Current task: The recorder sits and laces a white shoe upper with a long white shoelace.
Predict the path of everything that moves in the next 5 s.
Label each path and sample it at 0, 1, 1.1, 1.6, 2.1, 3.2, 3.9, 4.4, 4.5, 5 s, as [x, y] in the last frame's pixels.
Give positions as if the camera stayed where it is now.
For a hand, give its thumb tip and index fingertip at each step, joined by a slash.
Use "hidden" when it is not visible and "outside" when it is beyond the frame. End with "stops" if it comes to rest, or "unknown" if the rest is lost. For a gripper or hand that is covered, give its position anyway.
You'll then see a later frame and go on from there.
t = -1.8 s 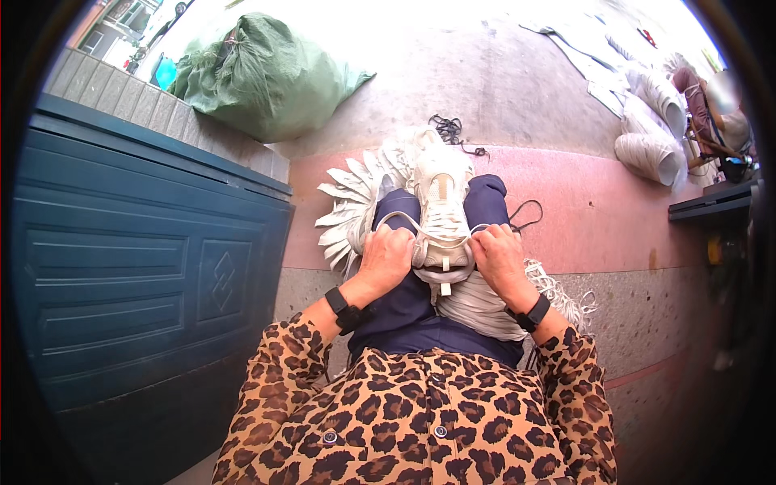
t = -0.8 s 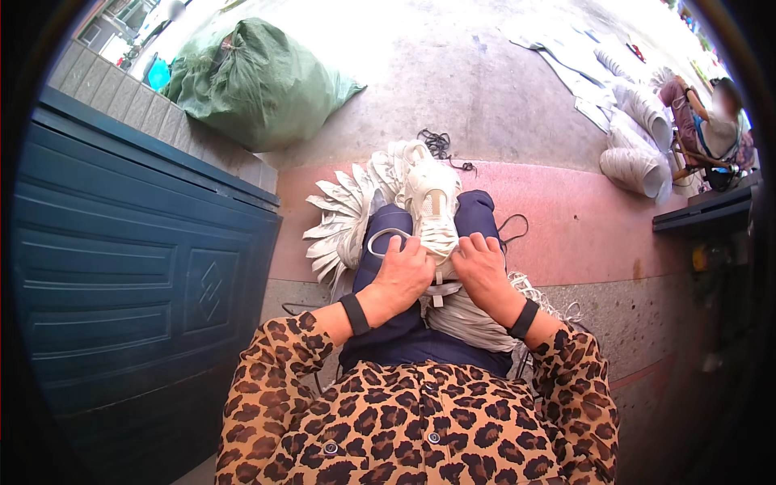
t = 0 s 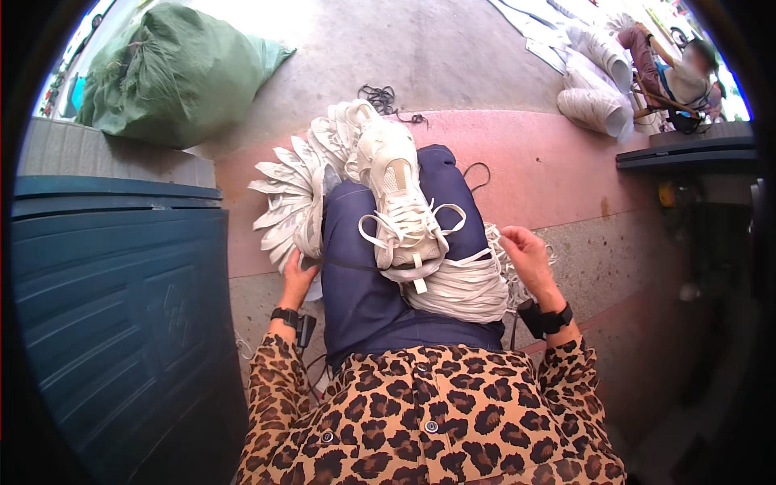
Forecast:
white shoe upper: [308, 228] [306, 216] [300, 214] [400, 237] [404, 219] [394, 201] [397, 201] [397, 210] [397, 207] [392, 205]
white shoelace: hidden hidden hidden hidden hidden hidden hidden [431, 251] [420, 257] [419, 226]
dark strap: hidden [377, 262] [372, 263] [676, 199] hidden hidden hidden hidden hidden hidden
left hand: [314, 264]/[308, 248] [312, 259]/[308, 245] [303, 259]/[296, 246] [410, 306]/[400, 285] [408, 303]/[420, 289] [386, 241]/[372, 241] [386, 241]/[374, 239] [385, 247]/[375, 244] [415, 250]/[416, 262] [430, 253]/[427, 267]
right hand: [502, 240]/[501, 235] [467, 254]/[466, 246] [469, 256]/[467, 244] [652, 216]/[640, 216] [429, 256]/[442, 234] [431, 238]/[437, 234] [432, 241]/[435, 232] [437, 255]/[440, 262] [427, 265]/[428, 270] [419, 197]/[402, 204]

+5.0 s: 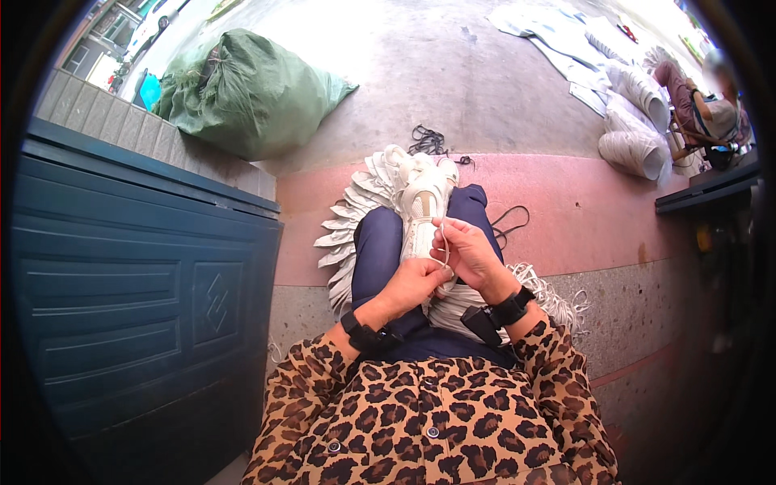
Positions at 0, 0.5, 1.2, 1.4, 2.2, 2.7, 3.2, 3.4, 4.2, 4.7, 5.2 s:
white shoelace: [444, 246] [473, 258] [437, 221] [434, 220] [428, 222] [429, 221] [426, 222] [428, 224] [446, 227] [501, 239] [435, 225]
left hand: [451, 271]/[448, 284] [437, 272]/[437, 266] [431, 282]/[436, 270] [431, 281]/[435, 270] [428, 275]/[435, 264] [424, 234]/[415, 228] [416, 228]/[415, 221] [423, 230]/[418, 228] [64, 283]/[65, 292] [86, 262]/[86, 253] [419, 229]/[419, 229]
right hand: [445, 221]/[431, 226] [480, 198]/[471, 196] [446, 222]/[447, 223] [445, 223]/[447, 223] [438, 222]/[443, 230] [437, 224]/[439, 230] [440, 218]/[438, 208] [442, 216]/[439, 204] [634, 246]/[628, 236] [748, 297]/[752, 277] [456, 247]/[452, 246]

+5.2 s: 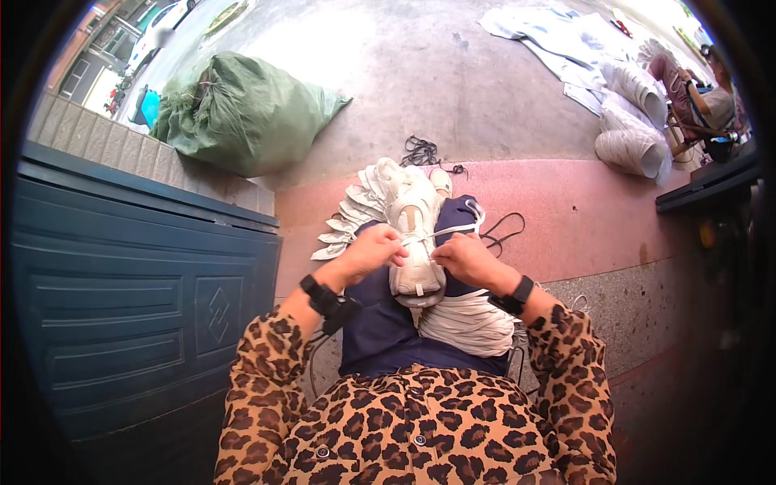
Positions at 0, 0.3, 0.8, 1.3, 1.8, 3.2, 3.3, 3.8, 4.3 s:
white shoelace: [418, 239] [428, 229] [421, 234] [422, 232] [426, 240] [418, 242] [418, 241] [424, 243] [439, 253]
left hand: [401, 244]/[402, 244] [426, 237]/[428, 237] [418, 228]/[419, 226] [398, 221]/[396, 213] [427, 247]/[414, 246] [360, 248]/[364, 241] [371, 246]/[377, 243] [423, 225]/[418, 223] [413, 229]/[410, 232]
right hand: [440, 260]/[437, 259] [436, 238]/[437, 236] [430, 241]/[432, 237] [430, 239]/[433, 236] [435, 248]/[437, 242] [691, 326]/[694, 331] [673, 334]/[675, 341] [429, 244]/[444, 254] [510, 272]/[506, 271]

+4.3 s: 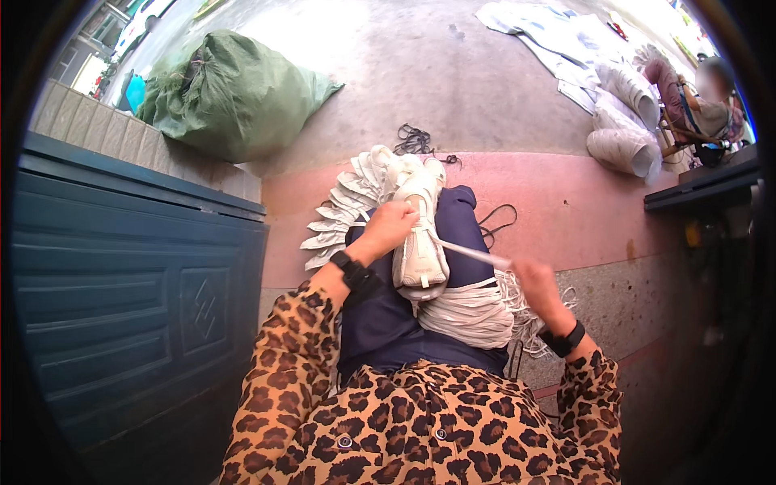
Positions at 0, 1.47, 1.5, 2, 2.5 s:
white shoelace: [443, 244] [410, 228] [409, 228] [405, 233] [436, 240]
left hand: [415, 219]/[411, 221] [406, 244]/[401, 235] [404, 243]/[400, 235] [396, 237]/[402, 229] [435, 277]/[438, 269]
right hand: [515, 264]/[510, 262] [417, 239]/[423, 238] [415, 240]/[420, 238] [414, 243]/[414, 240] [461, 274]/[461, 277]

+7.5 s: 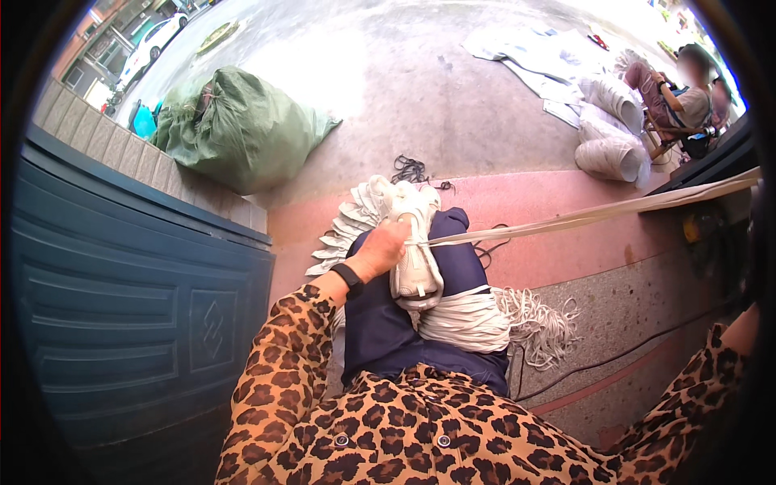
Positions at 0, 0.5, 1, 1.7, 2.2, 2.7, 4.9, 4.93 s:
white shoelace: [436, 241] [428, 242] [412, 247] [411, 245] [409, 246] [413, 245] [432, 253] [431, 252]
left hand: [400, 242]/[407, 228] [416, 230]/[417, 221] [125, 217]/[124, 229] [387, 245]/[388, 255] [387, 253]/[384, 255] [396, 252]/[392, 254] [402, 237]/[393, 236] [403, 240]/[393, 239]

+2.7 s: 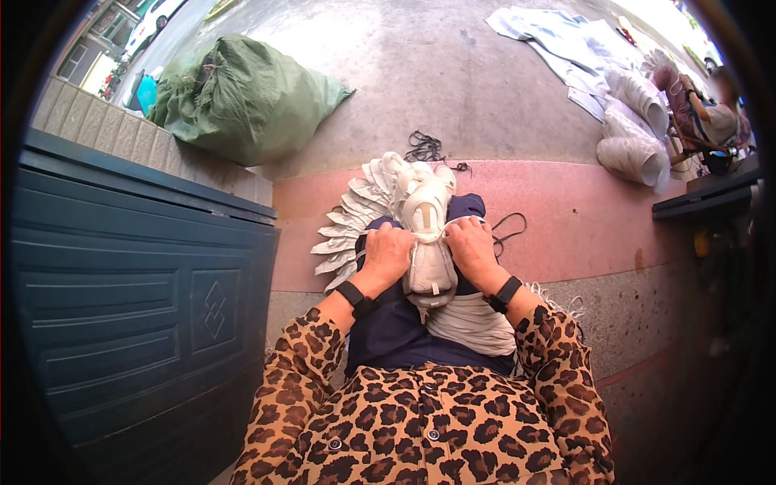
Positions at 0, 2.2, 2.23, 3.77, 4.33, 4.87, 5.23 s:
white shoelace: [428, 236] [449, 251] [449, 250] [414, 240] [430, 237] [435, 240] [442, 245]
left hand: [409, 243]/[405, 244] [417, 227]/[407, 225] [418, 231]/[407, 228] [403, 245]/[403, 238] [380, 231]/[382, 229] [462, 249]/[466, 229] [263, 182]/[259, 192]
right hand: [449, 240]/[450, 238] [646, 202]/[642, 208] [607, 203]/[603, 209] [422, 250]/[423, 247] unknown

